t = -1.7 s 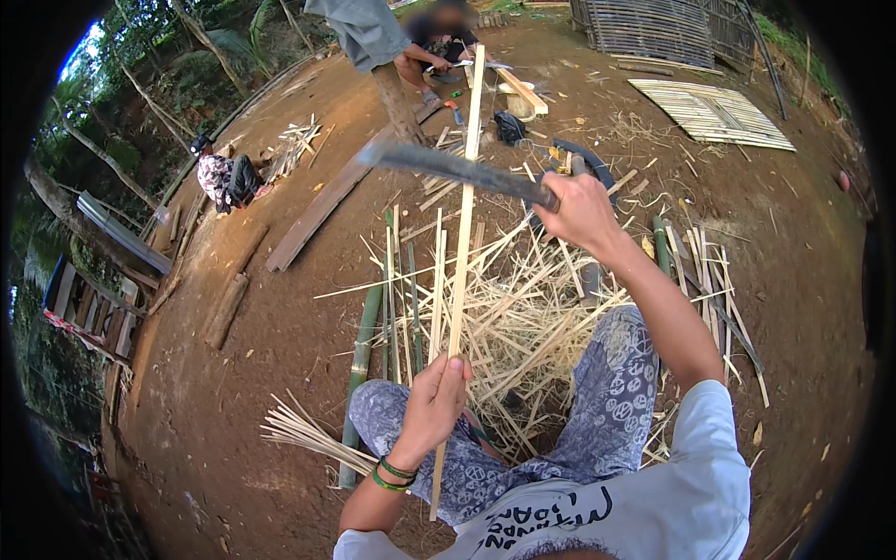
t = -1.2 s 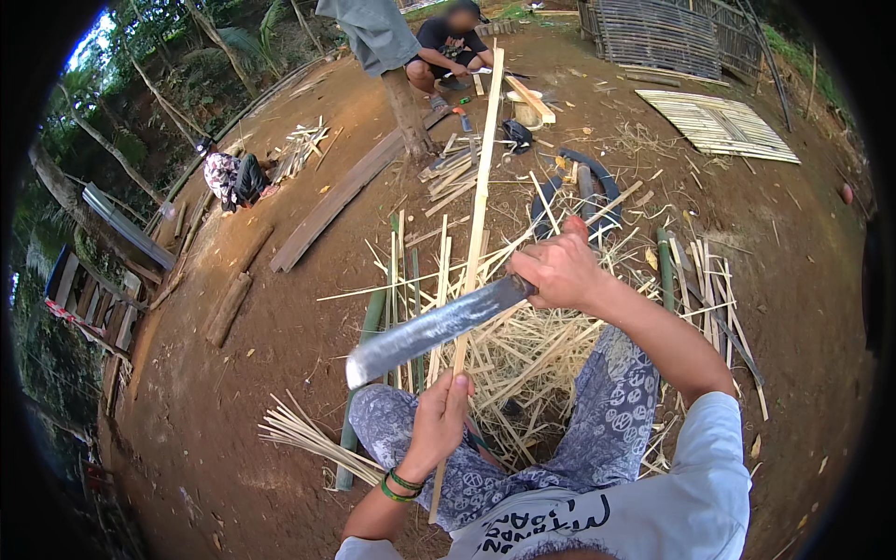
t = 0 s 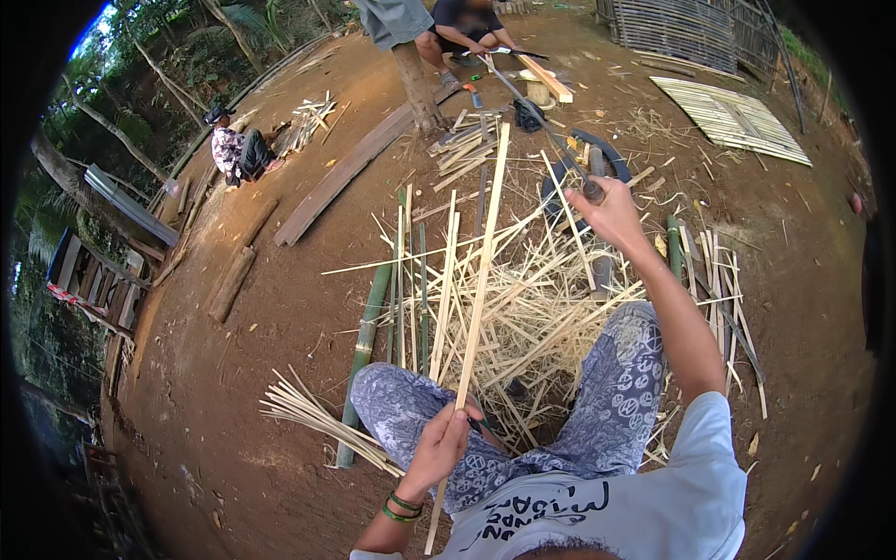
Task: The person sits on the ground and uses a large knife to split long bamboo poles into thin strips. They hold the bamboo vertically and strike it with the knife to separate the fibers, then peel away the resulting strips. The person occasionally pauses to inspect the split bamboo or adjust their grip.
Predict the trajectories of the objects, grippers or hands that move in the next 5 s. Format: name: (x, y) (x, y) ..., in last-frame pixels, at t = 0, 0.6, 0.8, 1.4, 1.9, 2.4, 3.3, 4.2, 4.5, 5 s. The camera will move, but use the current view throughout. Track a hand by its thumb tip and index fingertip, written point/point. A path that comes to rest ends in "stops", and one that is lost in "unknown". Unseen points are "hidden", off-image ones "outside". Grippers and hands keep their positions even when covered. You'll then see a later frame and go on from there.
large machete knife: (550, 133) (471, 216) (444, 293) (438, 330) (442, 267) (446, 259) (466, 261) (494, 161) (436, 341) (446, 311)
long thin bamboo strip: (473, 333) (450, 306) (452, 311) (449, 294) (456, 311) (459, 316) (462, 338) (433, 330) (449, 317) (448, 301)
left hand: (462, 413)/(476, 421) (441, 352)/(468, 335) (444, 343)/(463, 320) (448, 351)/(459, 322) (448, 377)/(464, 350) (447, 399)/(463, 372) (445, 421)/(463, 403) (430, 418)/(455, 401) (445, 369)/(455, 340) (440, 373)/(453, 342)
right hand: (569, 193)/(582, 203) (508, 265)/(523, 263) (500, 305)/(513, 296) (496, 325)/(507, 309) (513, 279)/(523, 268) (518, 279)/(525, 271) (520, 272)/(526, 257) (541, 219)/(545, 220) (502, 344)/(507, 330) (509, 302)/(518, 293)

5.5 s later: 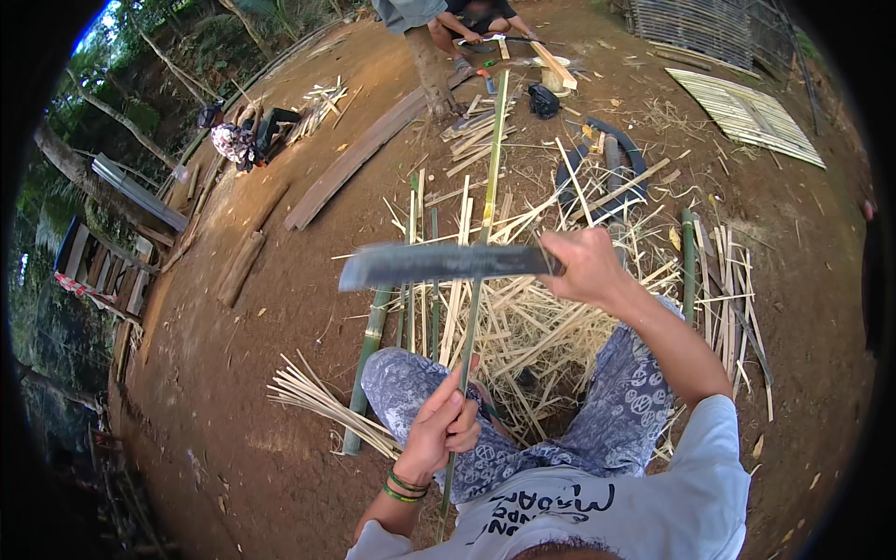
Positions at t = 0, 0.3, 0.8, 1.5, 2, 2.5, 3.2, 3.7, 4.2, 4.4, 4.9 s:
large machete knife: (469, 262) (507, 163) (533, 146) (477, 234) (482, 246) (477, 282) (532, 153) (492, 250) (502, 204) (579, 111) (485, 278)
long thin bamboo strip: (475, 301) (490, 320) (453, 318) (481, 316) (481, 324) (479, 326) (494, 353) (484, 334) (492, 342) (481, 345) (484, 338)
left hand: (456, 398)/(472, 364) (457, 421)/(477, 391) (440, 403)/(459, 374) (473, 373)/(478, 339) (469, 383)/(474, 349) (465, 396)/(471, 360) (468, 424)/(475, 391) (464, 410)/(471, 379) (466, 429)/(470, 397) (456, 436)/(460, 406) (468, 417)/(466, 384)
right hand: (544, 253)/(554, 249) (561, 219)/(572, 216) (556, 209)/(574, 223) (521, 268)/(555, 262) (512, 282)/(547, 264) (524, 273)/(555, 259) (558, 205)/(581, 217) (537, 270)/(565, 263) (552, 222)/(580, 222) (602, 153)/(616, 187) (522, 299)/(556, 276)

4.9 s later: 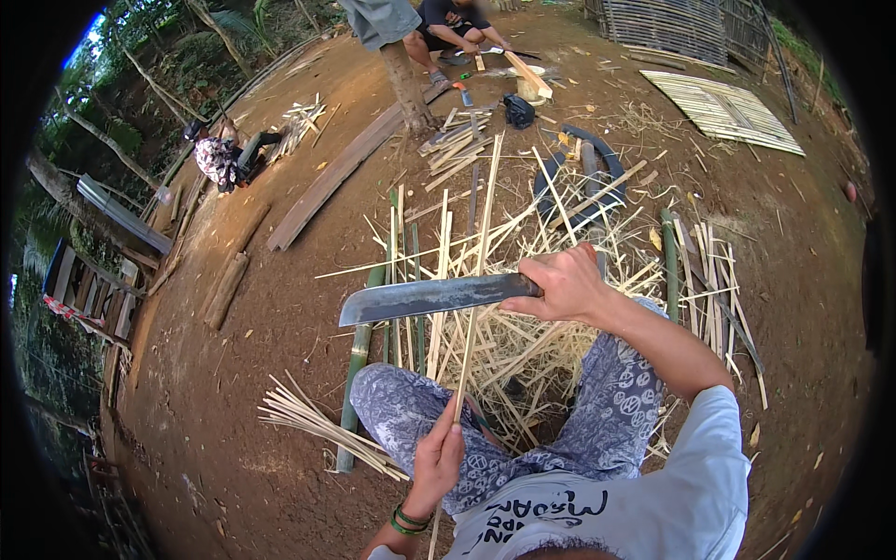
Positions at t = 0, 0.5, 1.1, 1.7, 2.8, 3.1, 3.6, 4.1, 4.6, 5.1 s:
large machete knife: (465, 291) (565, 104) (520, 120) (447, 346) (468, 220) (497, 158) (510, 152) (450, 241) (459, 329) (473, 281)
long thin bamboo strip: (468, 350) (476, 355) (474, 352) (397, 353) (463, 349) (462, 362) (485, 371) (475, 349) (473, 346) (461, 367)
left hand: (457, 428)/(453, 396) (450, 460)/(449, 428) (454, 442)/(447, 412) (412, 399)/(411, 374) (442, 432)/(457, 405) (439, 453)/(453, 426) (458, 438)/(479, 424) (465, 361)/(493, 360) (468, 362)/(485, 364) (458, 395)/(473, 398)
right hand: (502, 310)/(535, 285) (574, 145)/(590, 168) (515, 197)/(517, 203) (508, 388)/(519, 385) (514, 255)/(545, 249) (549, 199)/(573, 214) (513, 236)/(521, 249) (496, 293)/(528, 288) (495, 353)/(534, 319) (519, 293)/(560, 275)

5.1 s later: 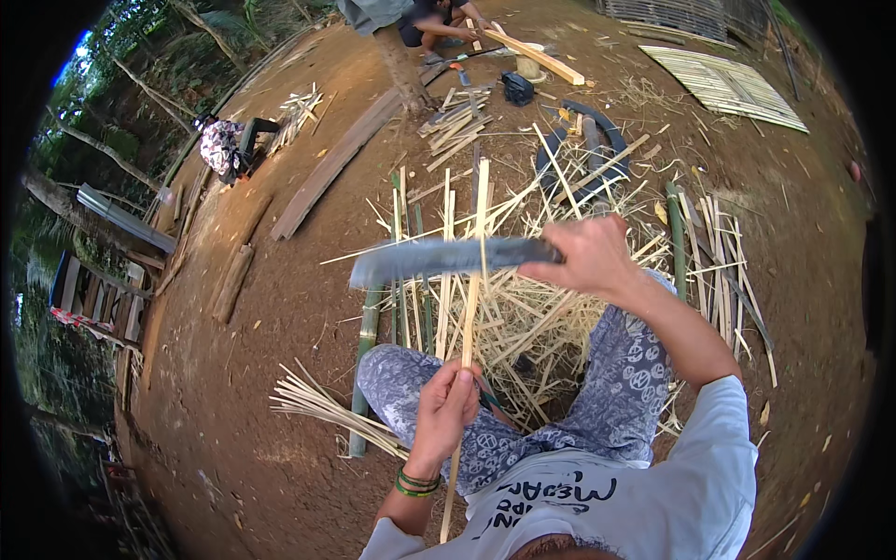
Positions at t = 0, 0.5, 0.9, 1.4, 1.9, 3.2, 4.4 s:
large machete knife: (476, 255) (474, 269) (465, 311) (576, 120) (468, 317) (496, 174) (497, 199)
long thin bamboo strip: (468, 343) (472, 334) (483, 334) (484, 368) (486, 339) (488, 338) (508, 330)
left hand: (465, 372)/(480, 375) (473, 352)/(483, 327) (483, 344)/(490, 314) (483, 397)/(492, 367) (485, 349)/(494, 323) (489, 361)/(489, 332) (492, 365)/(511, 339)
right hand: (524, 265)/(565, 247) (525, 288)/(557, 279) (503, 326)/(538, 296) (602, 162)/(623, 180) (508, 333)/(544, 310) (509, 273)/(511, 276) (514, 280)/(526, 287)

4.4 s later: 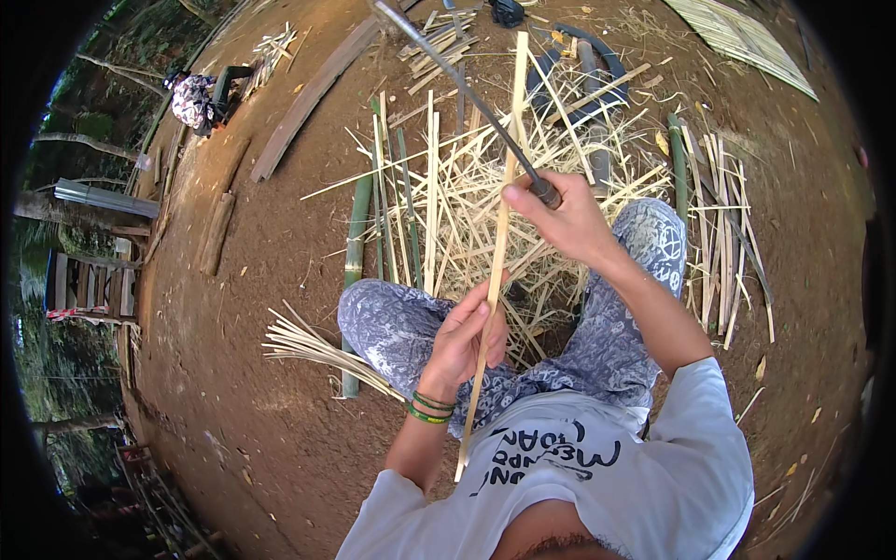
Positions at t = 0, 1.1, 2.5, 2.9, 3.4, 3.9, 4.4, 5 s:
large machete knife: (483, 112) (459, 231) (470, 235) (464, 277) (445, 279) (448, 263) (441, 268) (454, 193)
long thin bamboo strip: (498, 259) (479, 258) (466, 262) (477, 257) (466, 252) (465, 250) (450, 248) (466, 262)
left hand: (482, 299)/(502, 269) (476, 283)/(490, 264) (473, 297)/(469, 262) (473, 303)/(481, 277) (464, 297)/(476, 286) (465, 296)/(479, 292) (454, 286)/(465, 286) (467, 305)/(482, 280)
right hand: (505, 203)/(519, 210) (502, 257)/(541, 232) (515, 232)/(543, 205) (501, 277)/(540, 244) (493, 298)/(534, 267) (492, 290)/(533, 262) (483, 264)/(524, 240) (514, 195)/(545, 197)

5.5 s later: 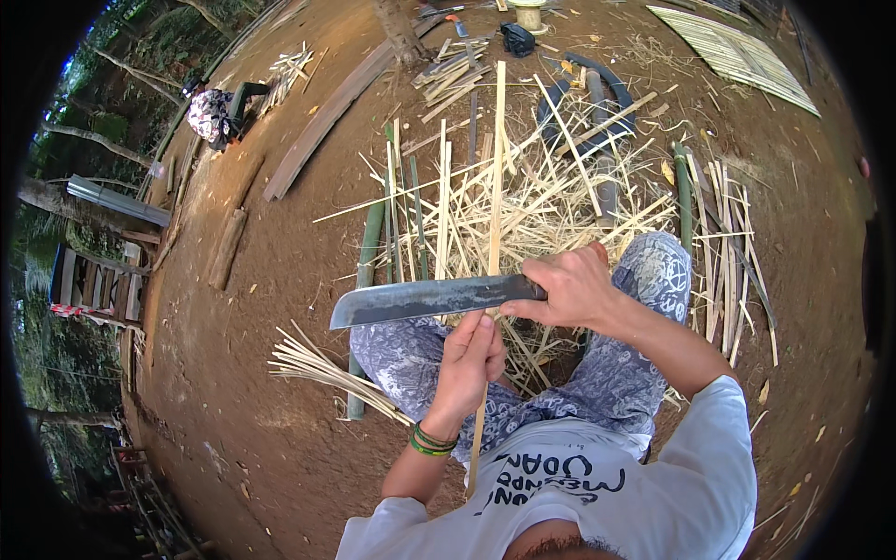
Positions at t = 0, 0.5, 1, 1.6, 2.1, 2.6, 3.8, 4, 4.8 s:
large machete knife: (459, 294) (466, 279) (470, 277) (474, 297) (464, 291) (467, 291) (514, 74) (538, 85) (475, 140)
long thin bamboo strip: (493, 273) (486, 286) (478, 293) (489, 276) (484, 279) (479, 281) (501, 312) (504, 309) (478, 295)
left hand: (488, 321)/(493, 288) (486, 329)/(488, 297) (474, 328)/(474, 294) (485, 323)/(488, 290) (485, 334)/(481, 297) (483, 338)/(480, 302) (486, 375)/(490, 343) (488, 374)/(496, 349) (482, 359)/(488, 326)
right hand: (505, 306)/(543, 283) (512, 289)/(549, 270) (513, 278)/(548, 249) (516, 302)/(556, 278) (507, 297)/(545, 267) (509, 282)/(550, 262) (524, 153)/(532, 165) (528, 160)/(522, 159) (526, 217)/(527, 225)

